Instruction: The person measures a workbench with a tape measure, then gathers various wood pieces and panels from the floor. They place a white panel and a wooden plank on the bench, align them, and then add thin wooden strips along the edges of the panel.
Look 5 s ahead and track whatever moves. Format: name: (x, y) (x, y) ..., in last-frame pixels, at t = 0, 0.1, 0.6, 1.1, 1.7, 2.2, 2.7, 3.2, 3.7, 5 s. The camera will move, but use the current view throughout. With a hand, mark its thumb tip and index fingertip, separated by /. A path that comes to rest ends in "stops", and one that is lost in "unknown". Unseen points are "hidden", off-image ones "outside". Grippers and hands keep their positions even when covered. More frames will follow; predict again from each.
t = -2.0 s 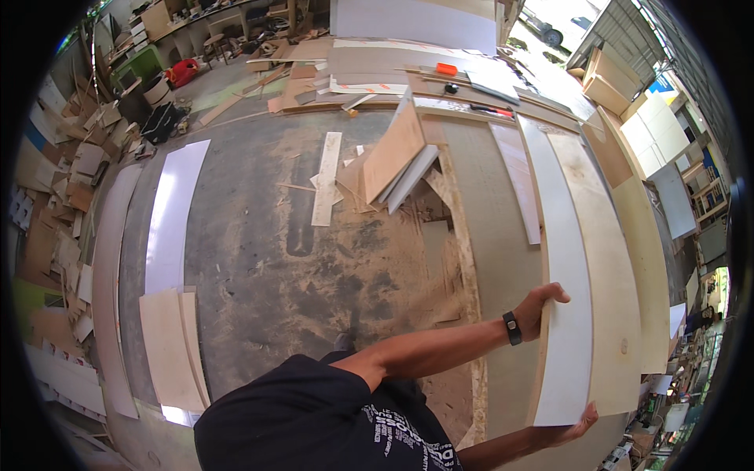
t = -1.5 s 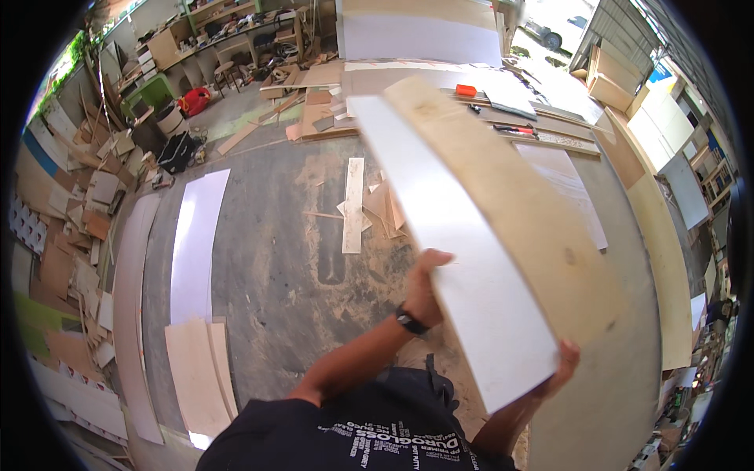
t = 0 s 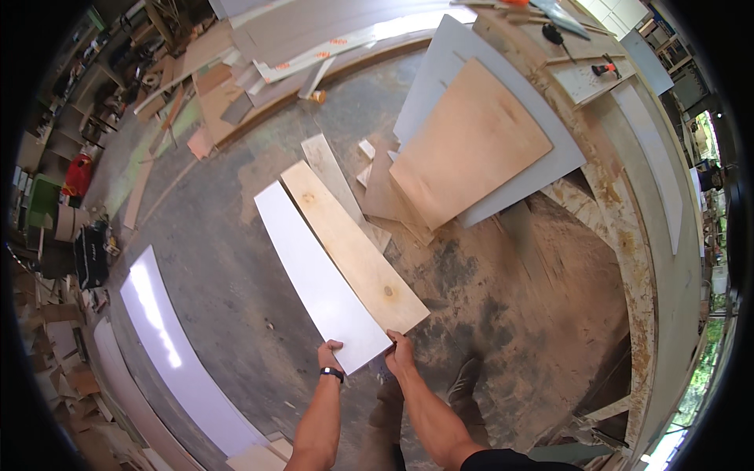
white laminated plank: (313, 283) (318, 280) (331, 265) stops
glossy white panel: (655, 159) (655, 159) (655, 159) (655, 159) (651, 159) (665, 160) (706, 150) hidden (430, 131) (442, 143)
rectangular plywood panel: (469, 147) (469, 147) (469, 147) (469, 147) (469, 147) (469, 147) (469, 147) (469, 147) (469, 147) (478, 106)
left hand: (340, 341)/(342, 336) (350, 340)/(349, 336) (342, 356)/(333, 344) (329, 366)/(327, 355) (456, 346)/(446, 334) (478, 266)/(469, 261) (530, 245)/(523, 236) (427, 335)/(427, 333) (391, 451)/(392, 447) (405, 414)/(388, 404)
right hand: (389, 329)/(386, 327) (396, 328)/(391, 327) (429, 333)/(423, 334) (633, 318)/(626, 321) (664, 229)/(658, 242) (682, 223)/(673, 221) unknown

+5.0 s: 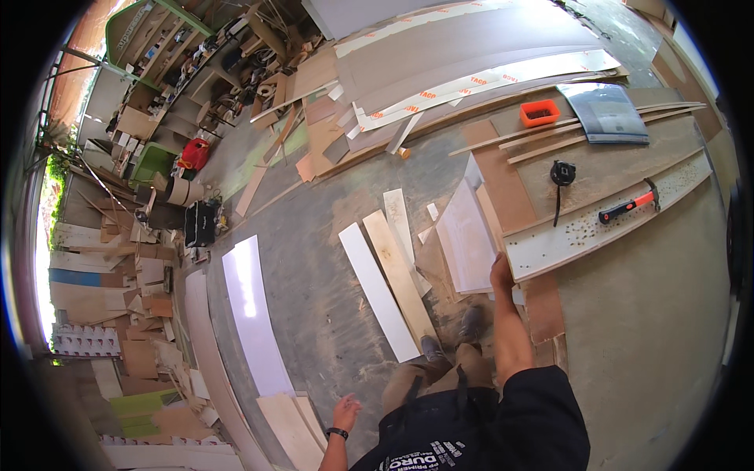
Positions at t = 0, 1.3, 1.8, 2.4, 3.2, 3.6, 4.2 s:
rectangular plywood panel: (489, 221) outside outside (556, 461) (584, 375) (579, 375) (586, 377)
bundle of thin wooden strips: (595, 127) (595, 127) (595, 127) (595, 127) (595, 127) (599, 126) (649, 139)
left hand: (356, 403)/(353, 395) outside outside (569, 393)/(576, 386) (567, 140)/(559, 124) (575, 143)/(570, 132) (595, 176)/(588, 171)
right hand: (499, 254)/(502, 257) outside outside outside (554, 448)/(543, 439) (552, 451)/(540, 444) (535, 469)/(531, 458)

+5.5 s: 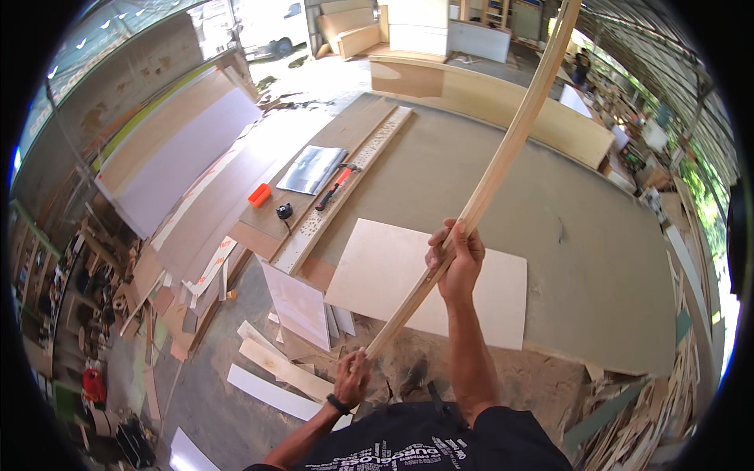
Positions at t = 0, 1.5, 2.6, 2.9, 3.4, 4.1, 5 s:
rectangular plywood panel: (424, 280) (424, 280) (429, 298) (418, 297) (416, 287) (425, 284) (413, 276)
bundle of thin wooden strips: (474, 212) (517, 294) (537, 270) (545, 269) (527, 263) stops
left hand: (367, 371)/(362, 350) (503, 267)/(503, 267) (419, 336)/(402, 343) (412, 333)/(393, 337) (405, 327)/(385, 330) (423, 331)/(417, 336) (402, 319)/(399, 326)
right hand: (465, 223)/(448, 224) (597, 369)/(602, 364) (578, 286)/(581, 275) (575, 282)/(578, 275) (570, 278)/(571, 278) (577, 282)/(581, 281) (572, 280)/(574, 279)

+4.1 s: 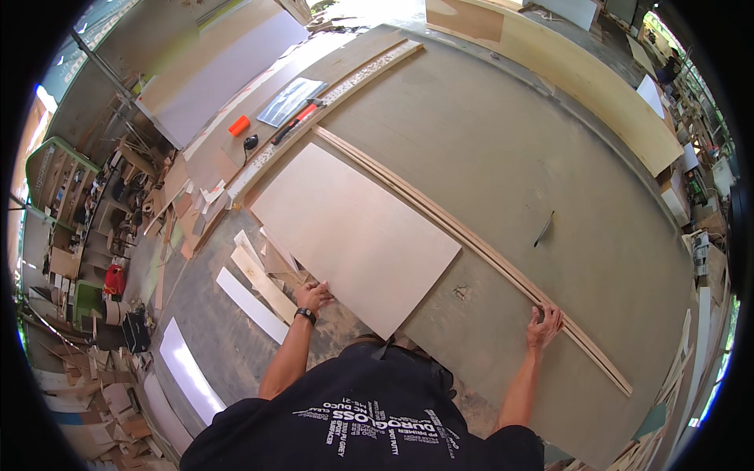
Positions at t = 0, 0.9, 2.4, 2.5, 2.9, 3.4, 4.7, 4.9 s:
rectangular plywood panel: (353, 235) (346, 223) (352, 217) (354, 216) (354, 216) (348, 212) (346, 212) (352, 218)
bundle of thin wooden strips: (488, 253) (486, 249) (492, 253) (493, 255) (492, 253) (483, 243) (439, 215) (441, 217)
left hand: (326, 282)/(322, 284) (316, 263)/(313, 269) (317, 252)/(315, 258) (317, 251)/(314, 257) (318, 252)/(315, 258) (322, 214)/(320, 208) (396, 175)/(396, 172) (395, 173)/(395, 171)
right hand: (536, 306)/(543, 307) (533, 299)/(537, 299) (532, 300)/(544, 290) (534, 297)/(544, 289) (535, 296)/(543, 289) (533, 294)/(543, 285) (314, 256)/(332, 244) (305, 254)/(326, 241)

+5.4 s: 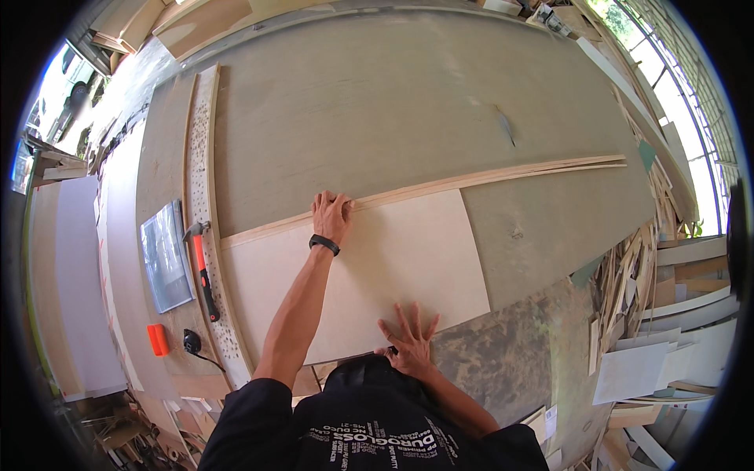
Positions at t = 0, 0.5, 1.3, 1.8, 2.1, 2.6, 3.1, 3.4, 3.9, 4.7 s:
rectangular plywood panel: (359, 277) (357, 257) (357, 257) (357, 257) (357, 257) (367, 268) (367, 253) (407, 280) (488, 396) (391, 419)
bundle of thin wooden strips: (430, 187) (426, 174) (439, 162) (460, 159) (469, 167) (486, 184) (541, 194) stops
left hand: (350, 204)/(346, 203) (350, 197)/(342, 189) (348, 192)/(337, 177) (343, 190)/(332, 177) (343, 195)/(332, 180) (350, 211)/(338, 195) (352, 237)/(340, 210) (428, 356)/(427, 312) (542, 427)/(584, 403) (396, 450)/(397, 452)
right hand: (377, 352)/(379, 322) (374, 340)/(375, 309) (368, 331)/(371, 299) (367, 332)/(370, 299) (365, 338)/(372, 301) (380, 348)/(390, 315) (476, 302)/(467, 302) (493, 352)/(480, 343) (564, 432)/(556, 423) (481, 433)/(477, 427)

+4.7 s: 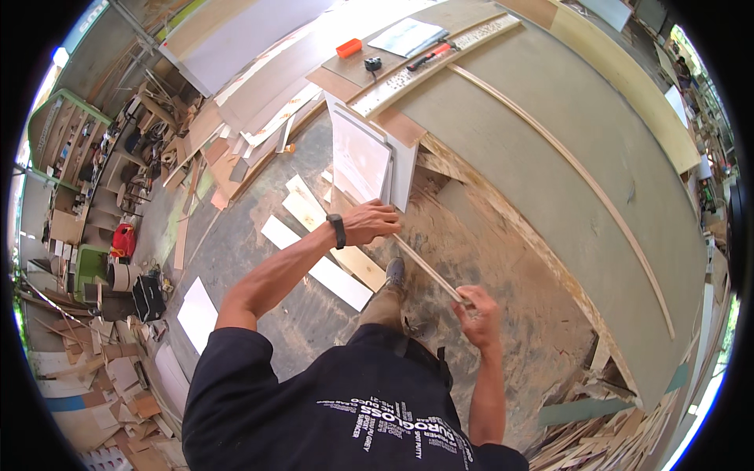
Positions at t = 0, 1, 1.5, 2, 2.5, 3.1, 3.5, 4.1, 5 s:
rectangular plywood panel: (395, 239) (360, 179) (364, 164) (364, 164) (364, 164) (364, 164) (364, 164) (364, 164) hidden
left hand: (388, 231)/(389, 229) (342, 143)/(348, 141) (354, 236)/(349, 229) (398, 426)/(402, 429) (458, 398)/(455, 400) (435, 400)/(432, 404) (451, 394)/(449, 398) (445, 422)/(444, 422) (440, 466)/(445, 461)
right hand: (458, 301)/(462, 293) (463, 278)/(464, 283) (452, 217)/(454, 213) (416, 161)/(425, 154) (412, 146)/(426, 145) (401, 142)/(409, 138) (402, 141)/(410, 136) (395, 292)/(399, 292) (339, 418)/(341, 414)

